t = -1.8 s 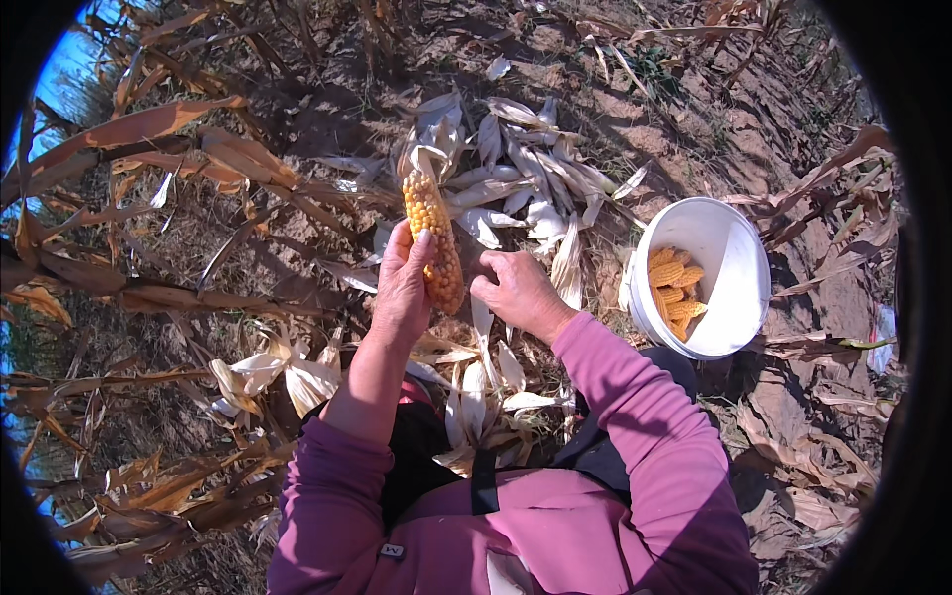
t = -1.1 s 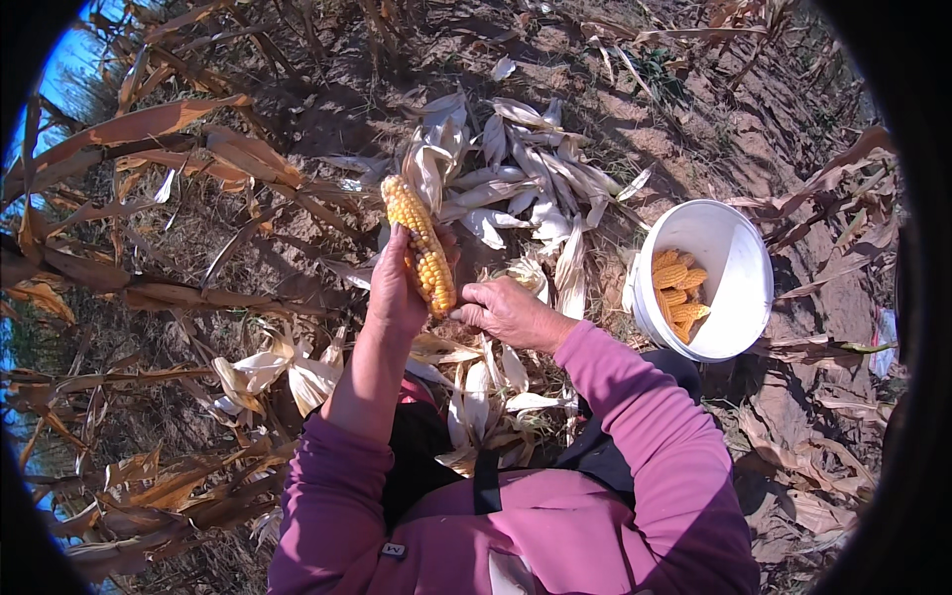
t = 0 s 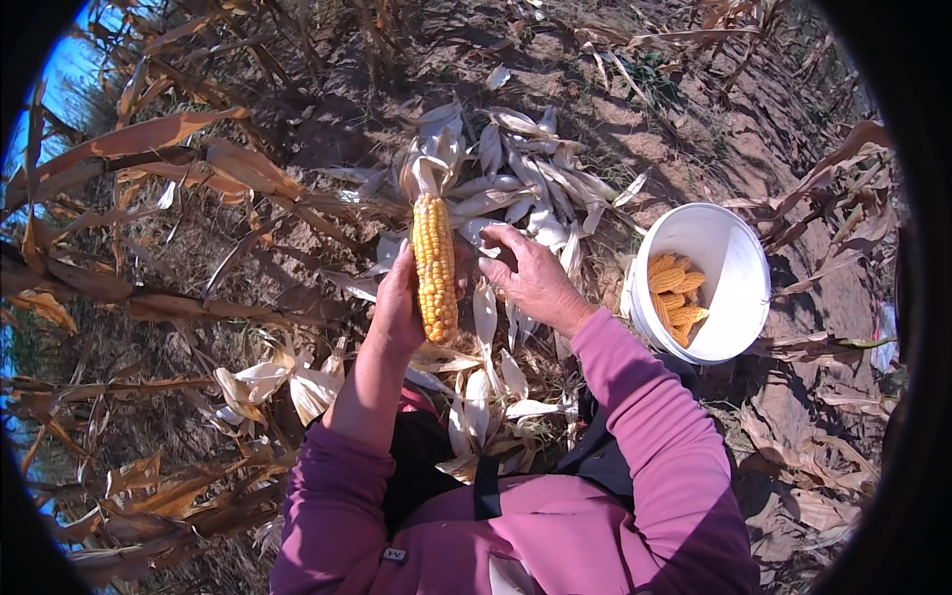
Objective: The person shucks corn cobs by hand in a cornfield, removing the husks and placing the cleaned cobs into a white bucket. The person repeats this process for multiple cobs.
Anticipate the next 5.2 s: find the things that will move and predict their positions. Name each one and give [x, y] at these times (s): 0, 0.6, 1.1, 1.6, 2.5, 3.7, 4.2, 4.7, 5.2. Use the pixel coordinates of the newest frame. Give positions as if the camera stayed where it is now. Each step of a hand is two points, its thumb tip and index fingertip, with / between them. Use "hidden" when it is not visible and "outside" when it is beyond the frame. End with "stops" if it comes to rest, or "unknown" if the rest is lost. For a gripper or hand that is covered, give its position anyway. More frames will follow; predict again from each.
husked yellow corn cob: [434, 269] [451, 282] [461, 286] [464, 286] [464, 285] [465, 286] [464, 284] [470, 276] [475, 267]
left hand: [406, 242]/[444, 235] [431, 255]/[462, 249] [447, 263]/[467, 250] [459, 269]/[472, 256] [473, 277]/[473, 255] [472, 274]/[475, 254] [474, 276]/[473, 252] [482, 283]/[470, 255] [482, 291]/[465, 251]
right hand: [481, 263]/[487, 234] [488, 247]/[497, 251] [490, 244]/[499, 239] [513, 242]/[517, 241] [500, 250]/[508, 249] [498, 251]/[499, 254] [489, 256]/[495, 248] [490, 255]/[493, 245] [512, 244]/[504, 241]

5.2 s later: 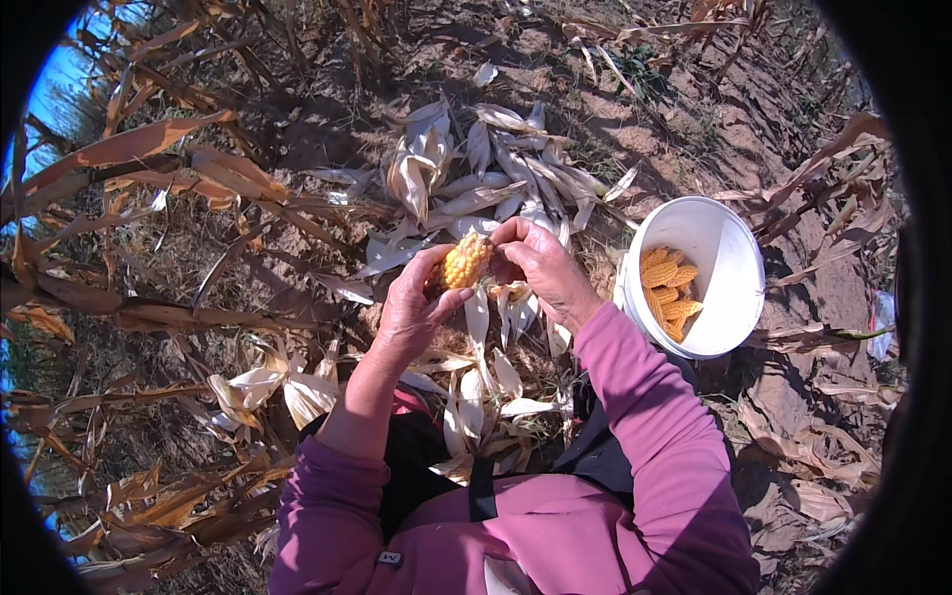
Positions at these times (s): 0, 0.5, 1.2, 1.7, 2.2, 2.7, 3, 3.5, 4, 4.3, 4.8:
husked yellow corn cob: [463, 268] [459, 279] [452, 306] [448, 312] [446, 305] [449, 289] [438, 287] [446, 284] [443, 284] [447, 271] [453, 264]
left hand: [470, 292]/[453, 252] [460, 302]/[453, 260] [445, 295]/[467, 277] [447, 290]/[467, 280] [438, 268]/[472, 270] [445, 267]/[456, 248] [424, 259]/[443, 248] [425, 256]/[447, 244] [420, 253]/[445, 241] [431, 257]/[439, 231] [438, 259]/[425, 265]
right hand: [500, 243]/[491, 241] [493, 261]/[496, 258] [492, 257]/[492, 257] [493, 266]/[495, 257] [505, 247]/[510, 242] [464, 272]/[481, 271] [504, 237]/[508, 234] [480, 271]/[490, 258] [480, 254]/[490, 257] [457, 306]/[467, 249] [459, 318]/[457, 304]

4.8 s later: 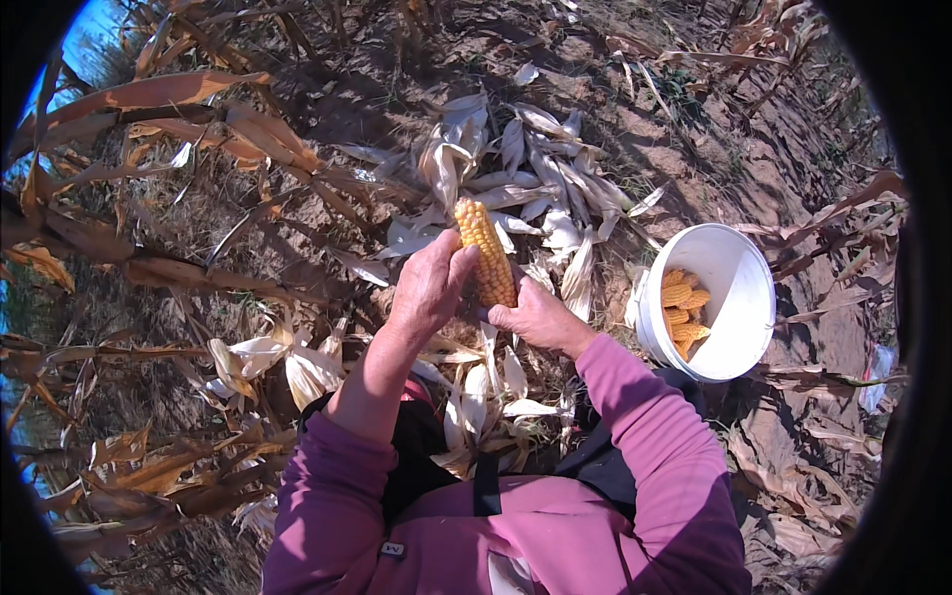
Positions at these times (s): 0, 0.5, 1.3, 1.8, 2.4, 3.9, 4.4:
husked yellow corn cob: [486, 257] [501, 254] [487, 271] [470, 262] [465, 257] stops
left hand: [475, 250]/[459, 254] [408, 221]/[414, 234] [455, 243]/[478, 233] [438, 235]/[446, 224] [427, 232]/[445, 226] [423, 231]/[429, 221] [416, 232]/[425, 224]
right hand: [485, 312]/[483, 298] [488, 301]/[499, 292] [498, 290]/[476, 301] [512, 262]/[483, 267] [489, 300]/[485, 259] [504, 272]/[501, 268] [539, 237]/[541, 245]

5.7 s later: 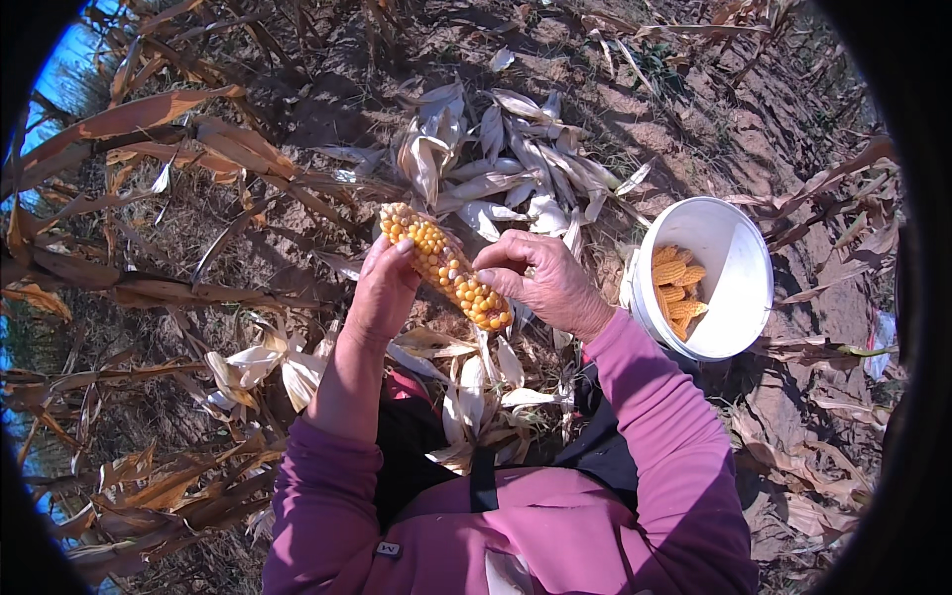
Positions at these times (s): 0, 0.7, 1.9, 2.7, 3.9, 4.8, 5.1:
husked yellow corn cob: [445, 268] [448, 268] [440, 280] [447, 285] [463, 244] [471, 239] [477, 231]
left hand: [405, 237]/[426, 220] [422, 243]/[428, 219] [400, 240]/[432, 232] [416, 243]/[436, 234] [420, 232]/[430, 252] [453, 245]/[474, 265] [421, 233]/[434, 253]
right hand: [482, 279]/[481, 266] [517, 250]/[518, 244] [494, 254]/[500, 261] [513, 254]/[516, 250] [482, 267]/[476, 263] [509, 237]/[473, 264] [521, 228]/[478, 254]

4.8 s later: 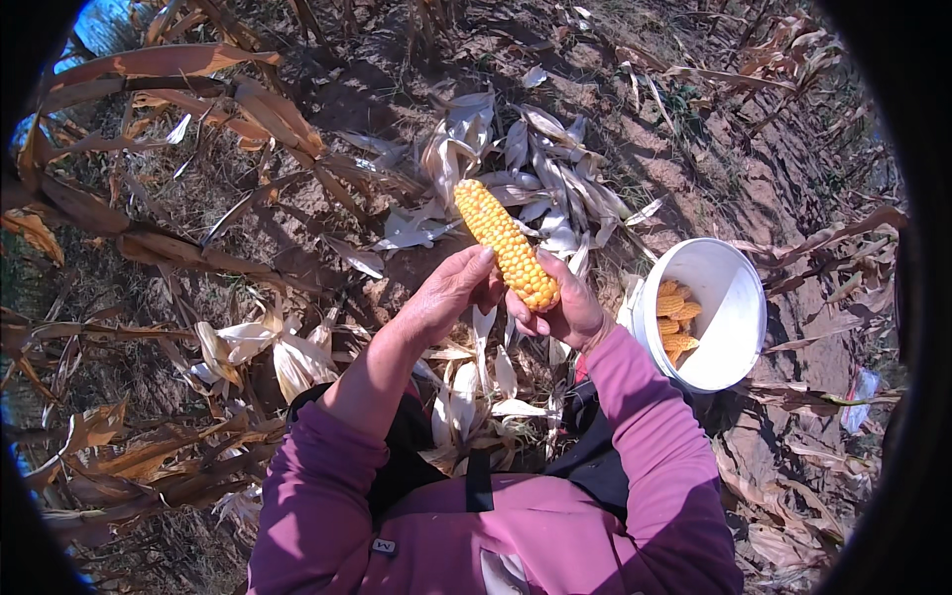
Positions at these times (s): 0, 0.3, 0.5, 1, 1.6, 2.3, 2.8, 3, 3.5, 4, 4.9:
husked yellow corn cob: [506, 245] [514, 239] [522, 233] [508, 250] [488, 253] [480, 265] [482, 263] [480, 264] [486, 264] [474, 260] [471, 242]
left hand: [486, 249]/[502, 270] [456, 231]/[465, 253] [450, 236]/[450, 231] [446, 222]/[470, 223] [429, 221]/[449, 219] [461, 246]/[472, 235] [458, 241]/[469, 220] [463, 245]/[470, 219] [484, 260]/[478, 223] [454, 237]/[462, 213] [424, 216]/[452, 210]
right hand: [543, 248]/[503, 270] [555, 242]/[512, 261] [565, 238]/[522, 252] [552, 250]/[507, 270] [516, 283]/[493, 253] [498, 286]/[502, 255] [527, 258]/[532, 253] [511, 276]/[514, 264] [513, 285]/[517, 269] [517, 274]/[508, 275] [494, 300]/[508, 257]

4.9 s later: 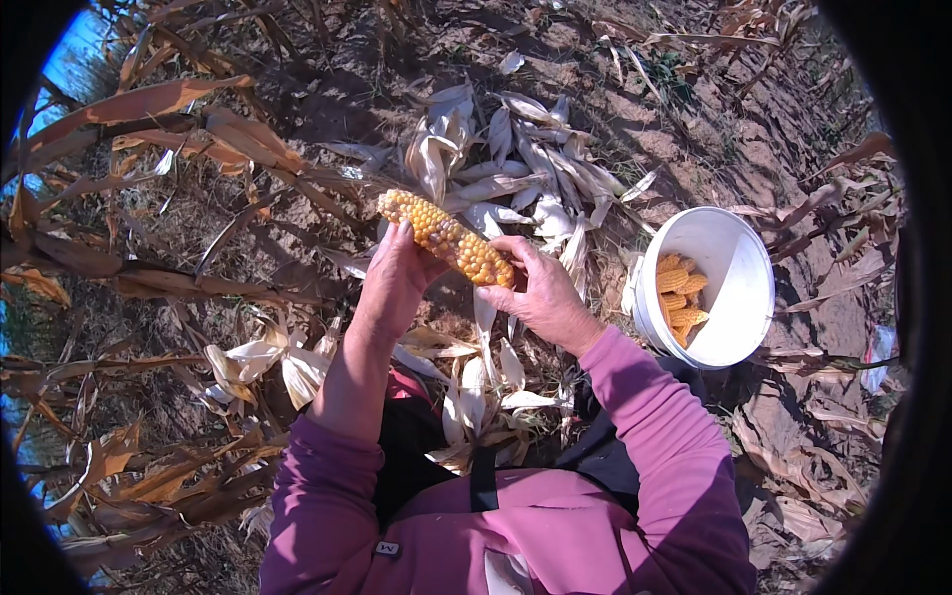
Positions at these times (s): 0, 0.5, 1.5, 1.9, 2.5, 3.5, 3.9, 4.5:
husked yellow corn cob: [449, 239] [458, 244] [464, 240] stops
left hand: [398, 220]/[428, 210] [431, 241]/[439, 217] [449, 249]/[456, 234] [445, 244]/[451, 237] [451, 252]/[459, 241] [455, 253]/[460, 239] [457, 253]/[460, 232] [450, 258]/[457, 240]
right hand: [478, 296]/[490, 251] [487, 294]/[500, 248] [504, 283]/[511, 234] [488, 287]/[497, 227] stops

